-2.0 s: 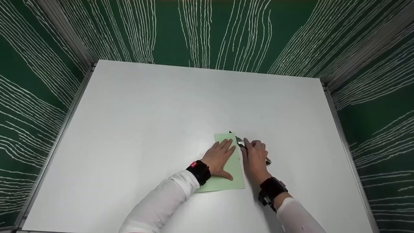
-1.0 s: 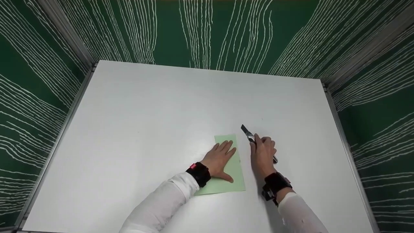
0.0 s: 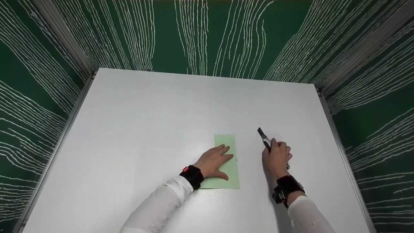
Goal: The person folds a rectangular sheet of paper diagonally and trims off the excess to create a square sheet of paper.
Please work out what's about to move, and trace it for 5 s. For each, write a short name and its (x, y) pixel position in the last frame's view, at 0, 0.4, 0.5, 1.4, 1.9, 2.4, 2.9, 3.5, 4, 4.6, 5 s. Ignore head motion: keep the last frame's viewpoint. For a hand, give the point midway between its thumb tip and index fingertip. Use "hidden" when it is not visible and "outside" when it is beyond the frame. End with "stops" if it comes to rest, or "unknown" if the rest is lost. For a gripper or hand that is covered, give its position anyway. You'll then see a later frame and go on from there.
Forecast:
light green paper strip: (226, 161) (226, 161) (226, 161) (226, 161) (226, 161) (226, 161) (232, 163) (230, 160) (228, 156) (236, 151) (250, 153)
light green square paper with diagonal fold: (209, 183) (209, 183) (209, 183) (209, 183) (209, 183) (209, 183) (209, 183) (209, 183) (211, 179) (208, 162) (206, 156)
left hand: (238, 166) (238, 168) (237, 170) (233, 170) (225, 169) (227, 169) (233, 162) (231, 160) (229, 152) (227, 163) (220, 162)
right hand: (278, 142) (268, 143) (261, 147) (244, 155) (242, 156) (242, 156) (242, 156) (243, 153) (243, 150) (251, 145) (265, 142)

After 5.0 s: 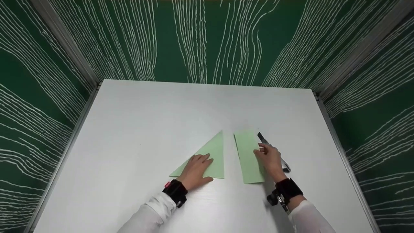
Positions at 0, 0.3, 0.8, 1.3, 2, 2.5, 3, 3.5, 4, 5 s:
light green square paper with diagonal fold: (207, 161) (207, 161) (207, 161) (208, 159) (208, 159) (211, 158) (211, 151) (211, 148) (209, 147) (205, 146)
left hand: (221, 167) (220, 167) (220, 166) (221, 163) (221, 165) (216, 163) (203, 153) (201, 147) (201, 149) (204, 159)
right hand: (264, 146) (266, 149) (262, 150) (233, 156) (232, 156) (233, 154) (238, 150) (235, 148) (235, 146) (235, 144)

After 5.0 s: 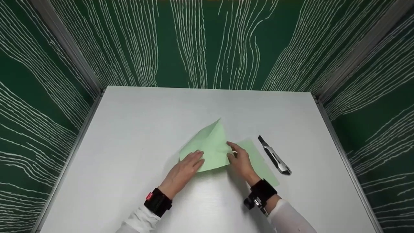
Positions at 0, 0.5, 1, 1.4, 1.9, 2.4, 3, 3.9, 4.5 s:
light green square paper with diagonal fold: (205, 149) (205, 153) (206, 156) (206, 156) (210, 158) stops
left hand: (205, 162) (207, 169) (210, 165) (211, 165) (213, 167) (210, 172) (212, 170) (209, 160) (211, 163)
right hand: (236, 147) (238, 153) (238, 157) (230, 156) (225, 157) (223, 155) (225, 147) (228, 140) (225, 145)

